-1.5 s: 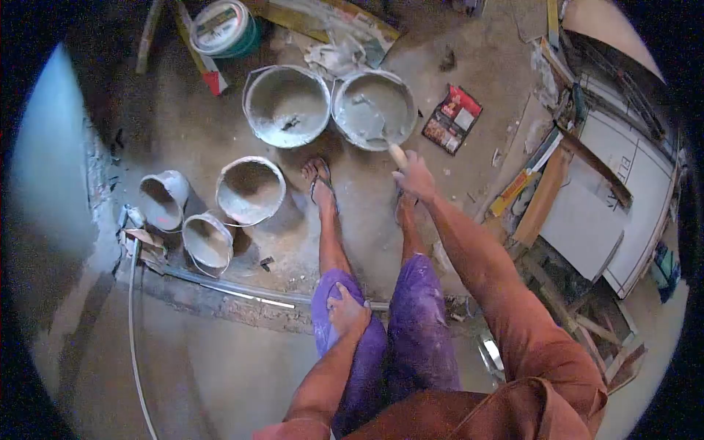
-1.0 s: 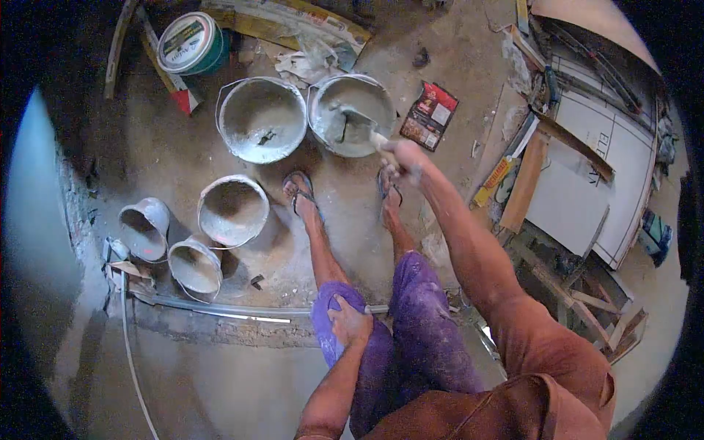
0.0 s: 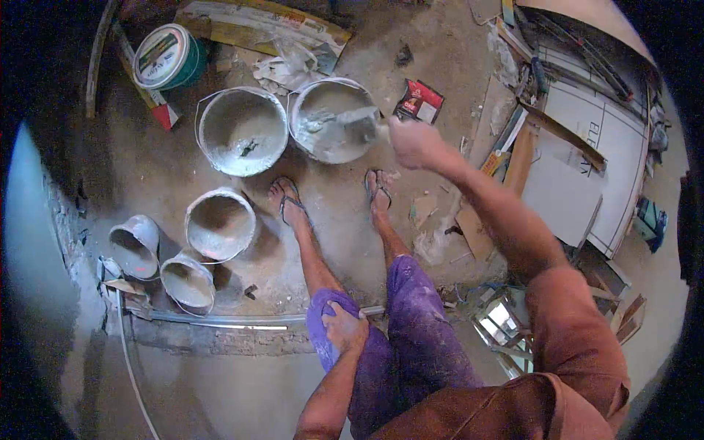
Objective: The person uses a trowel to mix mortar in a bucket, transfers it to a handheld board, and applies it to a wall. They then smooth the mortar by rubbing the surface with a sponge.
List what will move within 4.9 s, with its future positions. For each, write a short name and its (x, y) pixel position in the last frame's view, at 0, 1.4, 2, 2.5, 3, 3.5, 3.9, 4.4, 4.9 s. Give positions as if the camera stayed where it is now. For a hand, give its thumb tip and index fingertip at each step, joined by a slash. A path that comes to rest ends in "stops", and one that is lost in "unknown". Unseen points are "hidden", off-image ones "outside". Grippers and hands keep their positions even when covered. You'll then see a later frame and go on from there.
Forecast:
trowel with wooden handle: (361, 118) (342, 116) (366, 138) (399, 147) (405, 162) (410, 155) (445, 143) (432, 175) (403, 152)
mortar-coated bucket with wire handle: (242, 131) (242, 131) (242, 131) (243, 131) (229, 108) (227, 105) (197, 113) (264, 84) (308, 89)
left hand: (360, 315)/(326, 304) (359, 314)/(327, 304) (361, 307)/(356, 304) (222, 160)/(219, 157) (198, 128)/(205, 120) (203, 135)/(194, 125) (174, 163)/(160, 151) (235, 163)/(206, 139) (288, 142)/(272, 121)
right hand: (389, 144)/(396, 136) (369, 126)/(338, 125) (402, 168)/(399, 160) (406, 187)/(407, 174) (418, 192)/(413, 183) (410, 185)/(416, 178) (424, 181)/(440, 164) (431, 205)/(445, 178) (410, 178)/(414, 161)

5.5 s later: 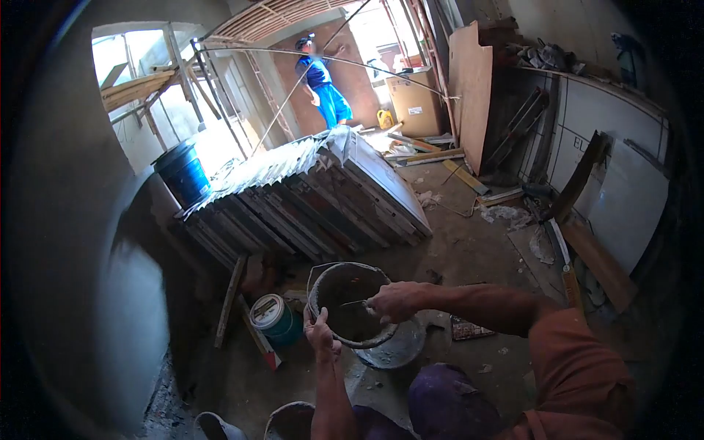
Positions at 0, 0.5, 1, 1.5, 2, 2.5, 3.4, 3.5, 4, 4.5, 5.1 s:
trowel with wooden handle: (354, 305) (364, 286) (368, 289) (371, 288) (372, 292) (368, 309) (362, 329) (361, 329) (367, 316) (391, 315) (418, 341)
mortar-coated bucket with wire handle: (352, 305) (359, 304) (359, 308) (360, 308) (359, 308) (354, 305) (347, 310) (348, 311) (342, 306) (325, 318) (318, 322)
left hand: (324, 307)/(317, 297) (331, 306)/(324, 295) (332, 307)/(326, 296) (332, 308)/(326, 297) (331, 309)/(325, 297) (325, 310)/(317, 297) (319, 315)/(311, 304) (320, 315)/(312, 304) (313, 313)/(306, 303) (299, 322)/(288, 314) (291, 330)/(280, 323)
right hand: (385, 321)/(377, 310) (387, 306)/(387, 294) (391, 308)/(389, 297) (394, 315)/(390, 296) (394, 314)/(390, 297) (388, 323)/(388, 312) (384, 323)/(384, 331) (385, 324)/(385, 331) (397, 315)/(397, 321) (426, 309)/(422, 312) (452, 359)/(445, 347)

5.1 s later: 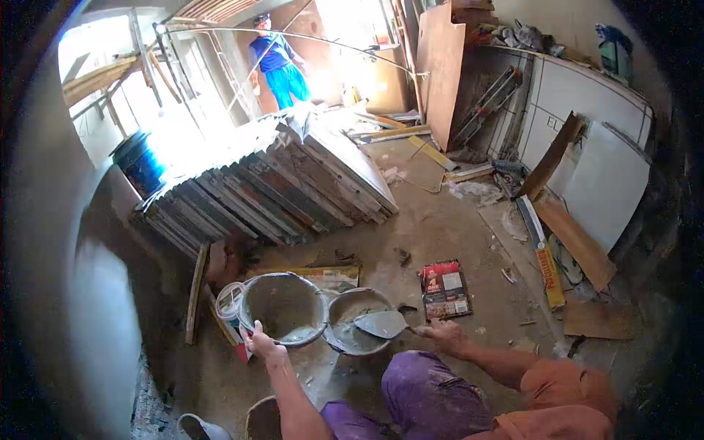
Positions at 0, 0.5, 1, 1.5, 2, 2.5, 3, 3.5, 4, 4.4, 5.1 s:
trowel with wooden handle: (391, 324) (411, 306) (438, 315) (343, 274) (329, 276) (344, 299) (341, 308) (342, 313) (333, 320) (333, 322) (321, 319)
mortar-coated bucket with wire handle: (283, 310) (283, 309) (283, 303) (310, 300) (319, 301) (315, 307) (311, 307) (308, 307) (305, 307) (305, 307) (302, 302)
left hand: (256, 321)/(244, 314) (255, 320)/(243, 312) (255, 317)/(241, 310) (279, 306)/(269, 294) (288, 303)/(279, 289) (283, 303)/(274, 289) (280, 308)/(267, 292) (278, 311)/(266, 295) (277, 312)/(265, 296) (276, 312)/(264, 297) (270, 311)/(261, 301)
right hand: (428, 342)/(419, 330) (452, 335)/(446, 321) (464, 328)/(464, 325) (358, 290)/(358, 278) (360, 294)/(358, 285) (367, 301)/(372, 294) (366, 311)/(365, 305) (367, 318)/(367, 316) (360, 321)/(362, 317) (361, 322)/(366, 323) (356, 314)/(353, 318)

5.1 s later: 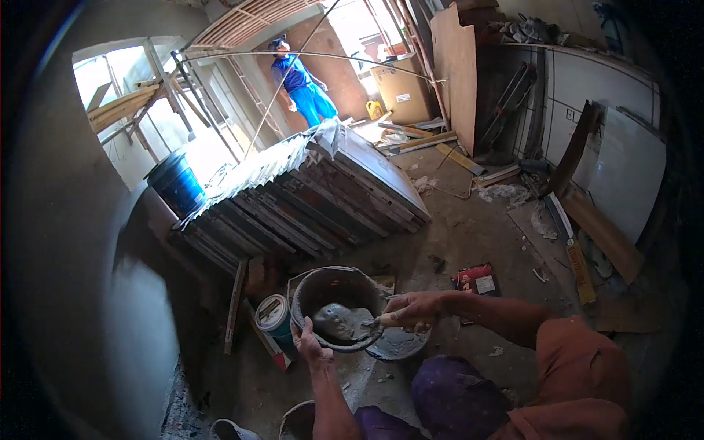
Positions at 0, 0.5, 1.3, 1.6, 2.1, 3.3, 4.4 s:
trowel with wooden handle: (357, 323) (362, 306) (426, 323) (470, 316) (453, 320) (363, 327) (345, 312)
mortar-coated bucket with wire handle: (339, 309) (331, 314) (316, 322) (315, 323) (321, 312) (334, 310) (326, 309)
left hand: (309, 318)/(300, 309) (303, 320)/(296, 313) (288, 331)/(279, 326) (285, 331)/(276, 325) (290, 324)/(280, 317) (307, 317)/(294, 303) (300, 316)/(290, 305)
right hand: (390, 317)/(388, 322) (408, 304)/(402, 304) (472, 331)/(459, 323) (503, 322)/(492, 314) (483, 324)/(485, 328) (380, 327)/(385, 333) (384, 319)/(365, 310)

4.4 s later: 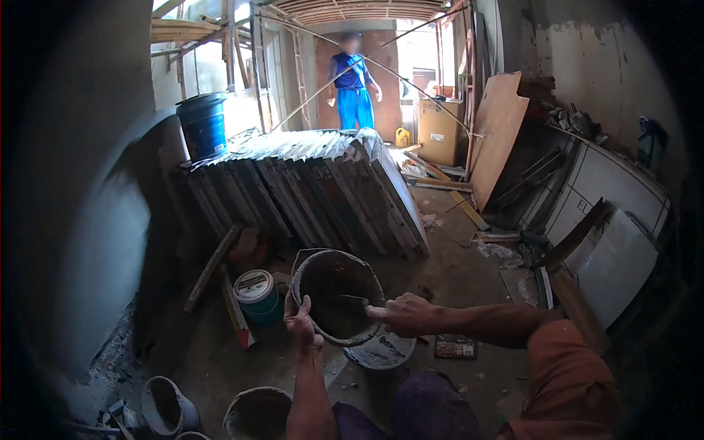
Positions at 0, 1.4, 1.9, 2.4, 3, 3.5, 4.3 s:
trowel with wooden handle: (355, 305) (367, 298) (362, 328) (344, 323) (384, 311) (399, 338) (415, 335)
mortar-coated bucket with wire handle: (338, 297) (344, 309) (341, 307) (337, 299) (305, 312) (298, 314) (314, 308)
left hand: (309, 296)/(301, 281) (316, 301)/(311, 286) (312, 301)/(303, 284) (306, 301)/(295, 287) (279, 310)/(270, 300) (268, 314)/(258, 305) (285, 307)/(274, 295)
right hand: (391, 322)/(375, 309) (387, 315)/(378, 301) (389, 335)/(382, 329) (373, 335)/(365, 326) (420, 326)/(412, 320) (434, 361)/(427, 346) (449, 362)/(452, 356)

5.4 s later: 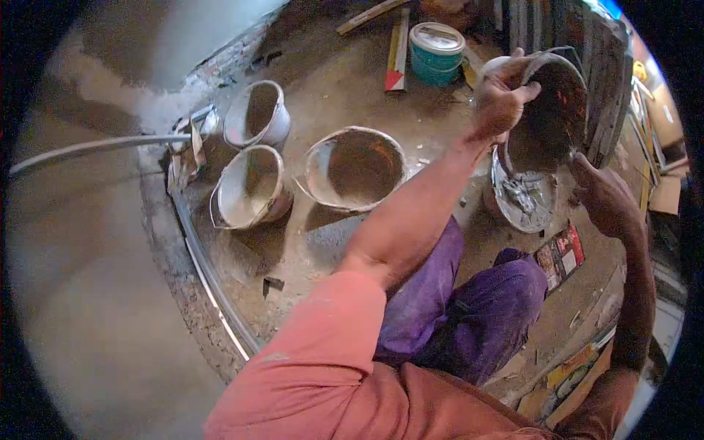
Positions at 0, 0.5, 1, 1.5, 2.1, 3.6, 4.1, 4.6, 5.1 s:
trowel with wooden handle: (570, 152) (542, 128) (598, 106) (608, 124) (591, 143) (576, 191) (530, 226) (590, 225) (568, 130)
mortar-coated bucket with wire handle: (546, 119) (548, 91) (561, 101) (568, 113) (560, 121) (499, 99) (490, 93) (521, 97) (546, 114)
left hand: (542, 90)/(536, 59) (508, 65)/(503, 41) (528, 75)/(523, 46) (534, 82)/(527, 57) (530, 89)/(526, 63) (475, 73)/(469, 58) (462, 65)/(452, 51) (489, 72)/(482, 54) (533, 93)/(527, 65)
right hand: (584, 195)/(576, 156) (570, 160)/(558, 169) (599, 170)/(601, 144) (605, 175)/(607, 162) (591, 191)/(596, 167) (591, 243)/(586, 228) (531, 276)/(535, 271) (573, 284)/(587, 269) (574, 169)/(577, 151)

